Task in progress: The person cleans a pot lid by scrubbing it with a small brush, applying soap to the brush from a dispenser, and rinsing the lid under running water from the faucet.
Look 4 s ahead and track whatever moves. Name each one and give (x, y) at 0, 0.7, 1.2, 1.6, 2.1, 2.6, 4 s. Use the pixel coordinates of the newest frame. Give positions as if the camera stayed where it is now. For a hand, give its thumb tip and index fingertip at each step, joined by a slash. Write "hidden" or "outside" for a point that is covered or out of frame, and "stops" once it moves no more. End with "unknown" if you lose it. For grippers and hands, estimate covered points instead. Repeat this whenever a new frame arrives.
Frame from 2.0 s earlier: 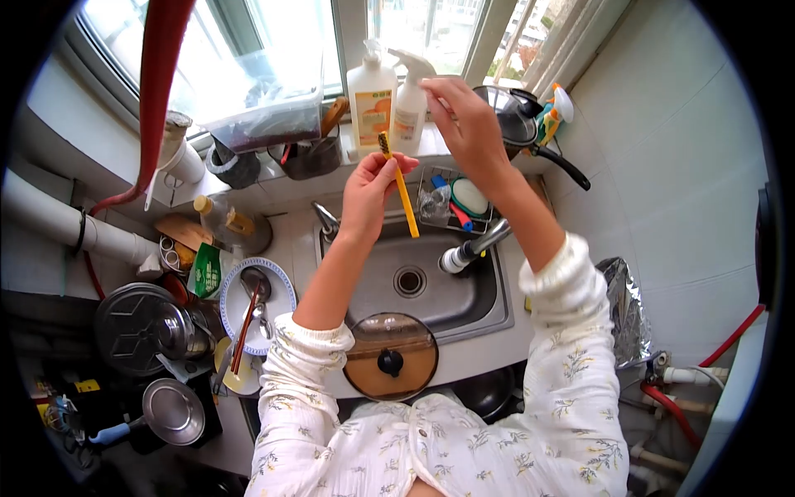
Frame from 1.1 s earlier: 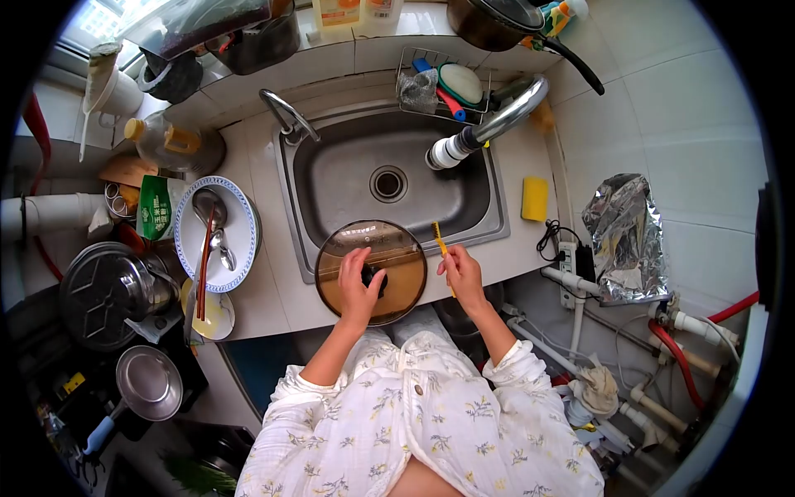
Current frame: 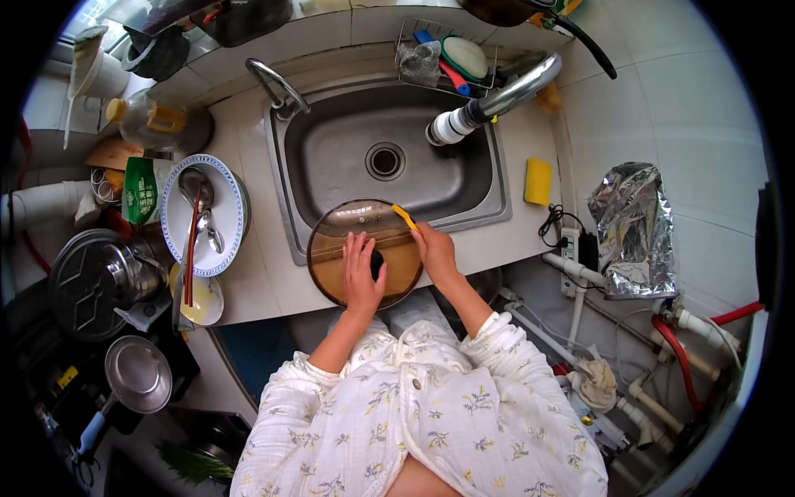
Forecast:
brown glass pot lid with black knob: (366, 255) (364, 247) (362, 242) (368, 239) (367, 232) (368, 230) (361, 236)
small yellow brush: (412, 226) (428, 236) (427, 225) (411, 199) (401, 187) (380, 181) (415, 202)
left hand: (382, 264)/(373, 241) (371, 252)/(375, 236) (370, 242)/(375, 226) (375, 239)/(381, 222) (372, 234)/(379, 216) (377, 232)/(379, 213) (387, 231)/(370, 232)
right hand: (415, 233)/(417, 231) (433, 240)/(435, 247) (430, 227)/(436, 237) (416, 201)/(423, 210) (405, 189)/(411, 194) (388, 182)/(395, 186) (419, 207)/(427, 209)

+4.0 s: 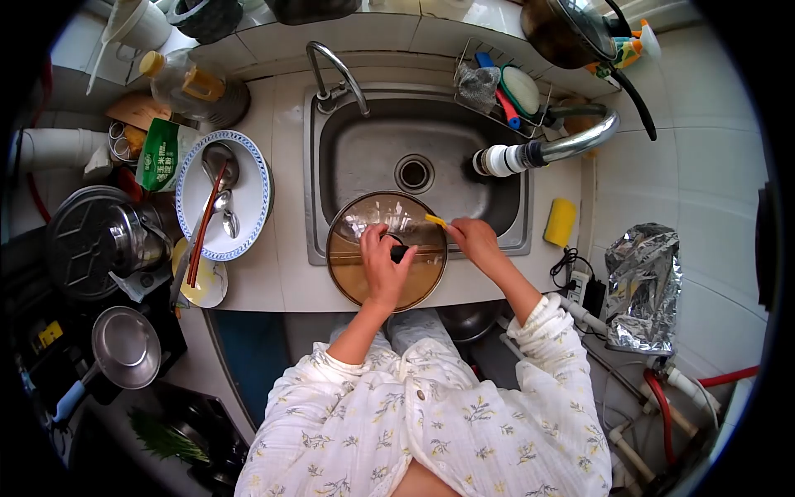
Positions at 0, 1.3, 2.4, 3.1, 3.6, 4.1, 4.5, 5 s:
brown glass pot lid with black knob: (388, 250) (394, 258) (391, 263) (392, 267) (390, 272) (388, 277) (414, 224) (387, 199)
small yellow brush: (443, 224) (431, 206) (406, 208) (422, 209) (363, 232) (350, 239) (482, 208) (453, 192)
left hand: (413, 249)/(397, 246) (418, 264)/(408, 263) (399, 271)/(413, 257) (406, 274)/(418, 265) (404, 287)/(417, 282) (399, 291)/(413, 288) (396, 201)/(405, 184) (396, 202)/(397, 186)
right hand: (447, 229)/(454, 232) (434, 210)/(441, 211) (409, 212)/(420, 214) (429, 214)/(437, 216) (371, 236)/(378, 231) (359, 240)/(368, 238) (479, 217)/(480, 223) (444, 196)/(442, 200)

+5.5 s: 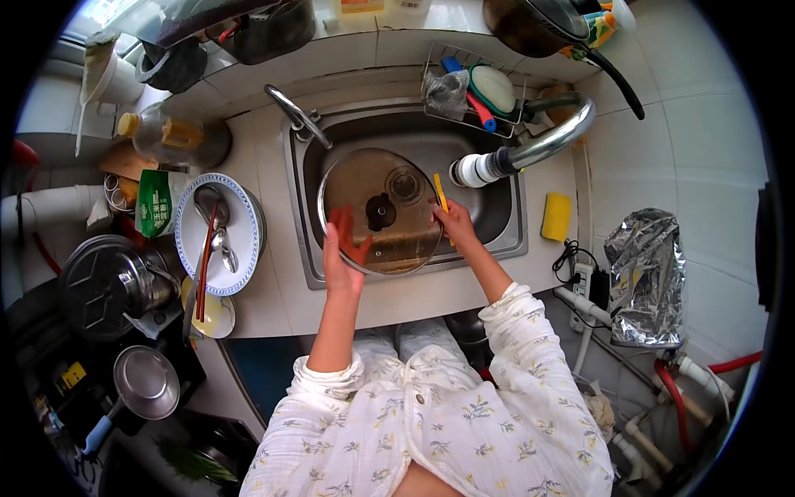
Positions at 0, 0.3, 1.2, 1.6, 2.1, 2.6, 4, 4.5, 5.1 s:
brown glass pot lid with black knob: (380, 211) (378, 205) (380, 222) (386, 230) (387, 235) (382, 235) (392, 200) (393, 220) (394, 250)
small yellow brush: (442, 200) (454, 194) (424, 188) (421, 182) (418, 179) (426, 183) (419, 236) (434, 173) (426, 189)
left hand: (333, 224)/(334, 207) (367, 239)/(340, 203) (380, 266)/(353, 229) (383, 273)/(356, 234) (382, 275)/(359, 236) (372, 271)/(353, 233) (386, 247)/(367, 207) (368, 252)/(359, 207) (343, 263)/(357, 214)
right hand: (434, 207)/(432, 208) (453, 202)/(451, 200) (431, 198)/(433, 211) (428, 193)/(430, 204) (424, 188)/(431, 193) (431, 193)/(434, 201) (426, 242)/(420, 258) (437, 183)/(442, 188) (435, 204)/(449, 202)

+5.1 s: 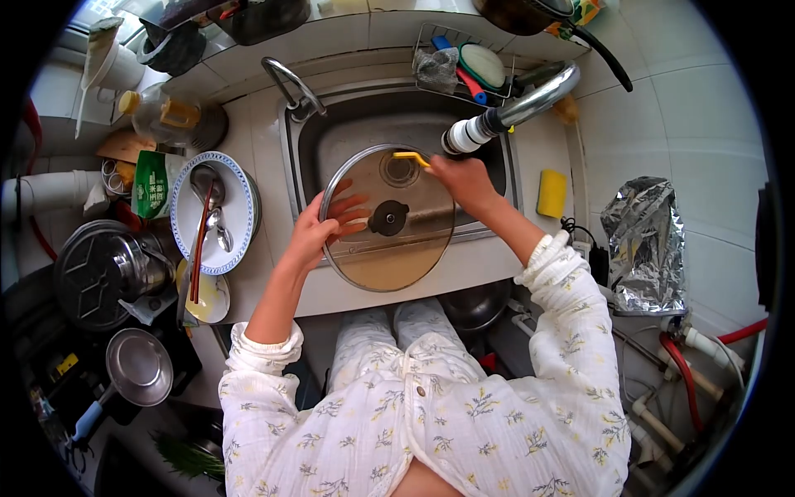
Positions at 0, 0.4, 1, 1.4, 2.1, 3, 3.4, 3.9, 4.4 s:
brown glass pot lid with black knob: (388, 217) (400, 229) (386, 217) (391, 209) (382, 203) (404, 234) (401, 234) (396, 221) (398, 221)
small yellow brush: (419, 159) (396, 173) (438, 174) (433, 177) (440, 201) (403, 196) (425, 173) (412, 164) (418, 163)
left hand: (337, 231)/(351, 183) (347, 238)/(364, 193) (343, 242)/(346, 191) (372, 252)/(352, 210) (373, 259)/(336, 222) (367, 284)/(366, 230) (372, 291)/(363, 234) (386, 281)/(363, 234) (393, 281)/(366, 234)
right hand: (428, 173)/(442, 170) (407, 187)/(420, 185) (445, 187)/(453, 191) (434, 188)/(438, 196) (431, 210)/(441, 207) (422, 208)/(425, 201) (435, 182)/(439, 180) (423, 175)/(431, 174) (424, 175)/(430, 176)

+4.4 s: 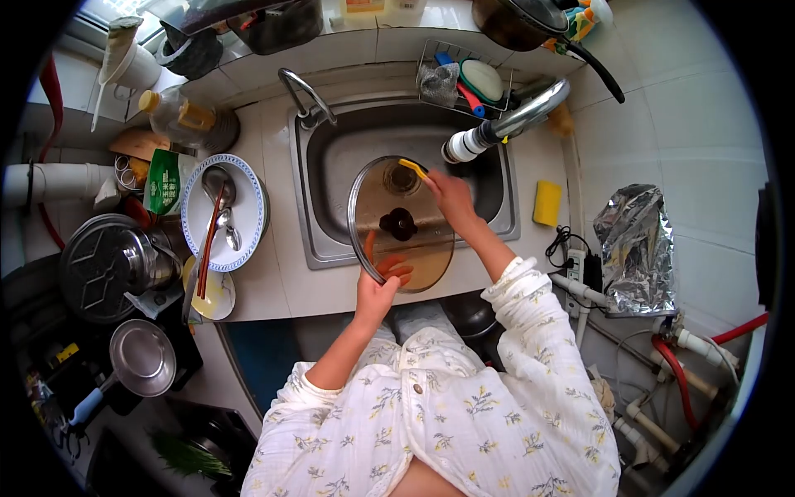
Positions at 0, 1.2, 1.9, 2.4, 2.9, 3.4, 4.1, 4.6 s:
brown glass pot lid with black knob: (400, 225) (405, 201) (391, 189) (375, 202) (377, 225) (363, 202) (382, 212) (380, 188)
small yellow brush: (420, 171) (435, 165) (436, 158) (448, 189) (452, 178) (426, 211) (406, 166) (435, 176)
left hand: (394, 281)/(370, 236) (405, 256)/(381, 221) (392, 250)/(364, 213) (372, 261)/(342, 228) (349, 266)/(339, 223) (376, 251)/(339, 218) (395, 271)/(358, 235) (398, 247)/(360, 213)
right hand: (425, 182)/(431, 184) (438, 172)/(442, 181) (440, 167)/(441, 177) (435, 195)/(433, 193) (450, 188)/(453, 185) (436, 224)/(442, 225) (417, 179)/(425, 181) (439, 186)/(446, 192)

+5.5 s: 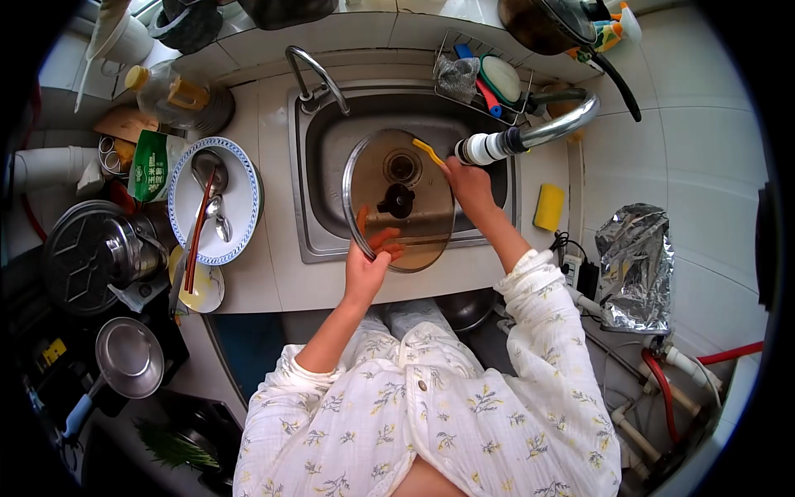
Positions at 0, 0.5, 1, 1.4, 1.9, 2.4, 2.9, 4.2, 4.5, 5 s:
brown glass pot lid with black knob: (399, 200) (376, 188) (394, 232) (378, 211) (395, 226) (395, 225) (385, 212) (384, 194) (392, 202) (376, 180)
small yellow brush: (436, 158) (449, 201) (462, 196) (443, 209) (435, 183) (437, 179) (441, 189) (443, 196) (432, 165) (431, 209)
left hand: (384, 255)/(365, 209) (392, 247)/(352, 213) (347, 263)/(357, 225) (371, 270)/(354, 220) (400, 286)/(371, 241) (392, 285)/(369, 237) (392, 273)/(362, 228) (393, 253)/(364, 214) (398, 264)/(370, 223) (387, 240)/(358, 204)
right hand: (444, 169)/(453, 170) (442, 205)/(442, 212) (454, 218)/(447, 207) (455, 226)/(461, 229) (443, 199)/(446, 208) (446, 191)/(450, 200) (447, 200)/(454, 208) (448, 205)/(448, 225) (435, 177)/(435, 194) (435, 217)/(434, 235)

